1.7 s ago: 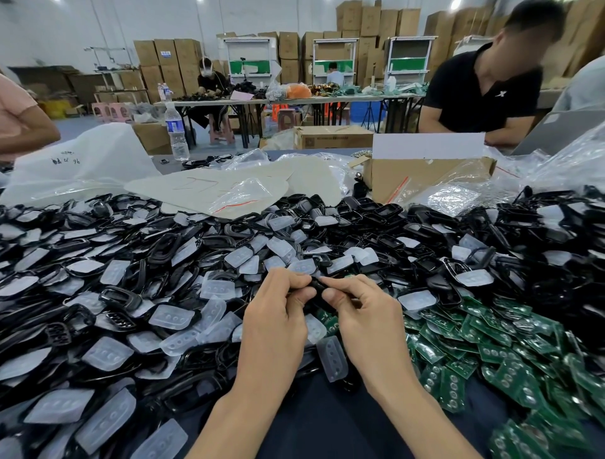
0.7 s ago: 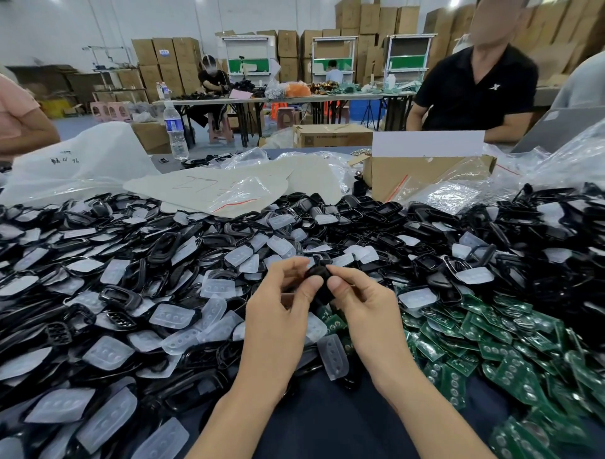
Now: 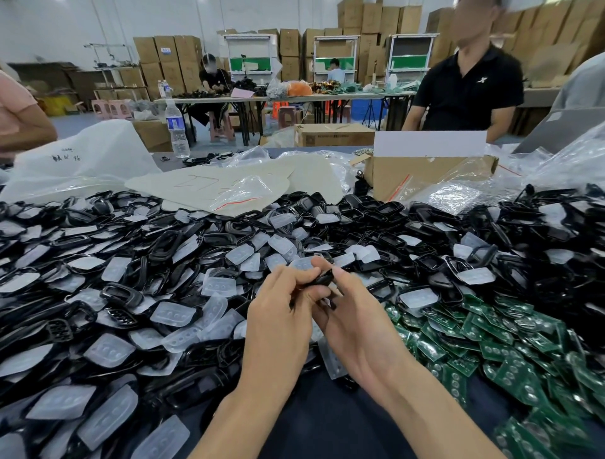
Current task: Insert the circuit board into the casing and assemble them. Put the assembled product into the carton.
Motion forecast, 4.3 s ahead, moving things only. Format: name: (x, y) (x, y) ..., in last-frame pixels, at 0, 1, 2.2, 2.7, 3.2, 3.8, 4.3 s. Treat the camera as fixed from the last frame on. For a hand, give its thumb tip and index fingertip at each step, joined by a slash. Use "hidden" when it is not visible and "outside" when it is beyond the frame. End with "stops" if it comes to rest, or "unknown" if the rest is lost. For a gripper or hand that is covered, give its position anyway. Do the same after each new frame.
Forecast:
black key fob: (320, 280) (303, 275) (321, 278) (320, 281) (322, 283) (321, 276) (340, 286)
left hand: (314, 286)/(326, 274) (292, 263)/(297, 257) (315, 287)/(322, 265) (310, 285)/(317, 273) (311, 291)/(320, 274) (313, 282)/(321, 267) (334, 289)/(346, 279)
right hand: (332, 269)/(307, 263) (310, 289)/(304, 266) (333, 268)/(312, 257) (330, 275)/(311, 265) (331, 277)/(310, 272) (339, 271)/(315, 261) (358, 286)/(341, 272)

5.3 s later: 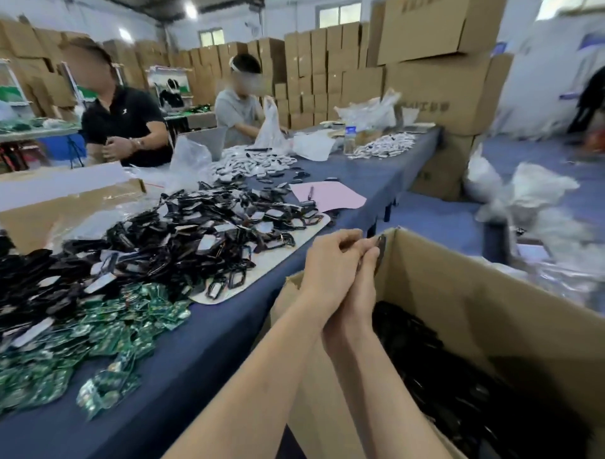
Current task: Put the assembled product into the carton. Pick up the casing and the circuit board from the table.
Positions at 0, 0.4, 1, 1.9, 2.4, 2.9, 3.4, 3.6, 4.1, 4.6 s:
left hand: (368, 241)/(366, 232) (261, 227)/(268, 225) outside outside outside outside outside outside outside outside

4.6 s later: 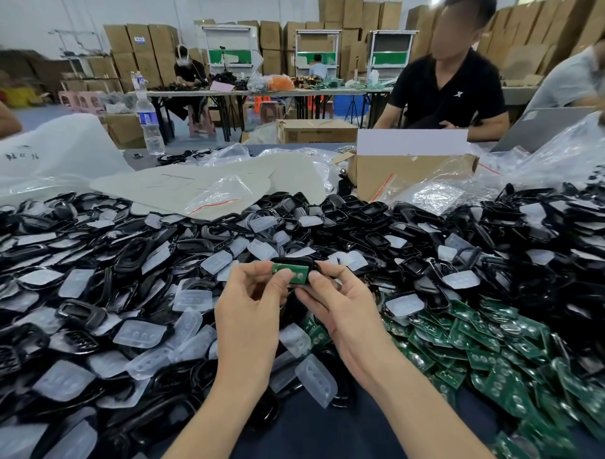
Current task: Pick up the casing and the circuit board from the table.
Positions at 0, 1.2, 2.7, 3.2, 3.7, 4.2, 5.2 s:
green circuit board: (290, 274) (285, 274) (295, 272) (329, 255) (273, 233) (104, 227) (48, 250)
black key fob casing half: (296, 268) (289, 270) (296, 273) (330, 259) (272, 240) (99, 236) (47, 245)
left hand: (284, 270)/(275, 267) (283, 266)/(270, 268) (290, 271)/(285, 263) (288, 301)/(291, 286) (135, 280)/(143, 271) outside outside
right hand: (311, 274)/(309, 267) (301, 280)/(304, 273) (297, 276)/(303, 267) (322, 259)/(330, 250) (267, 237)/(270, 228) (86, 233)/(101, 209) (33, 239)/(42, 224)

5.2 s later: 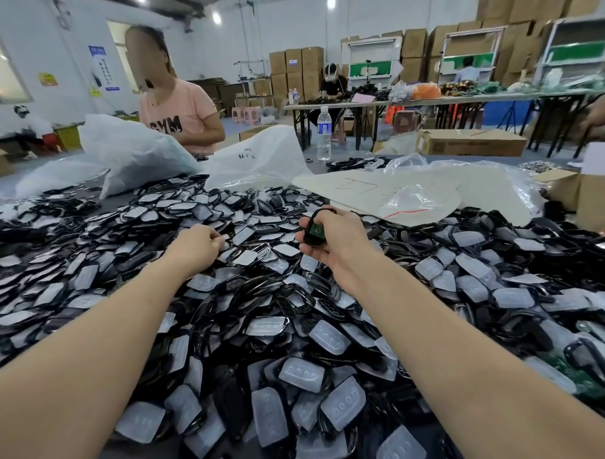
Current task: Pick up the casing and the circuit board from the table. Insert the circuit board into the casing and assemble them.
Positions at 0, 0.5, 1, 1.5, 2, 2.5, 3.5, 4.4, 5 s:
green circuit board: (318, 231) (342, 224) (369, 238) (472, 274) outside outside outside (599, 327) (582, 331)
black key fob casing half: (318, 227) (343, 221) (370, 236) (526, 300) outside outside outside outside (582, 331)
black casing half with translucent button pad: hidden hidden (264, 208) (490, 285) (589, 326) (575, 325) (565, 327) (550, 304) (564, 314)
left hand: (221, 237)/(221, 245) (248, 233)/(237, 230) (260, 215)/(256, 208) (491, 289)/(514, 268) (576, 324)/outside (559, 317)/(593, 307) (560, 330)/(590, 317) (547, 302)/(560, 293) (562, 315)/(575, 309)
right hand: (315, 221)/(313, 210) (341, 215)/(341, 204) (368, 225)/(364, 214) (506, 268)/(497, 266) (598, 313)/(594, 309) (587, 314)/(587, 315) (579, 323)/(587, 322) (597, 328)/(587, 340) (568, 329)/(553, 332)

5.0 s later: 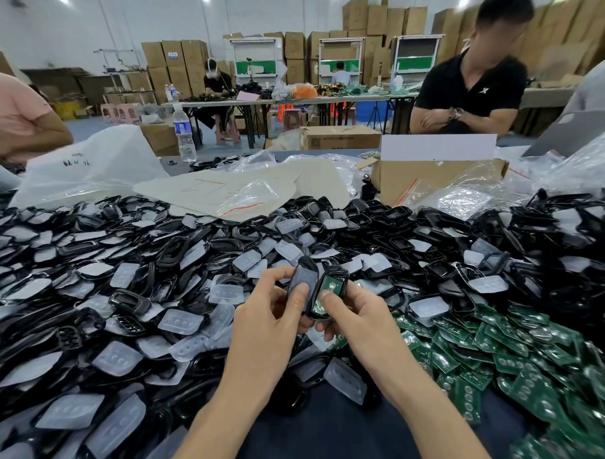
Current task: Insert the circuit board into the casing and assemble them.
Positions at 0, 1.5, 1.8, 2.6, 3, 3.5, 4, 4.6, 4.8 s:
black key fob casing half: (329, 292) (334, 281) (333, 284) (329, 283) (333, 282) (325, 280) (318, 284) (322, 286) (323, 285)
black casing half with translucent button pad: (302, 283) (330, 278) (331, 280) (328, 279) (332, 278) (325, 277) (316, 281) stops
left hand: (305, 284)/(305, 277) (320, 300)/(330, 281) (334, 305)/(333, 282) (329, 292)/(325, 287) (310, 282)/(325, 296) (302, 281)/(308, 282) (318, 296)/(312, 277) (322, 296)/(327, 286) (321, 295)/(329, 285)
right hand: (320, 293)/(312, 299) (325, 279)/(311, 284) (341, 268)/(311, 282) (346, 268)/(310, 277) (334, 279)/(312, 266) (338, 277)/(322, 262) (329, 284)/(320, 261) (328, 287)/(323, 266) (327, 287)/(322, 267)

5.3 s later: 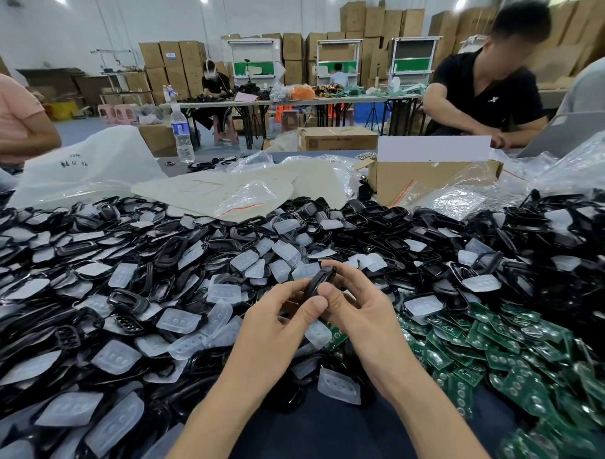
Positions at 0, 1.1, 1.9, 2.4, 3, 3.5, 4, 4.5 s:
left hand: (320, 298)/(322, 280) (315, 297)/(310, 296) (310, 294)/(308, 292) (314, 292)/(310, 288) (308, 293)/(305, 291) (313, 297)/(310, 290) (313, 295)/(313, 283) (294, 295)/(304, 288)
right hand: (323, 284)/(319, 262) (328, 281)/(325, 278) (328, 281)/(326, 282) (332, 279)/(327, 279) (334, 279)/(310, 282) stops

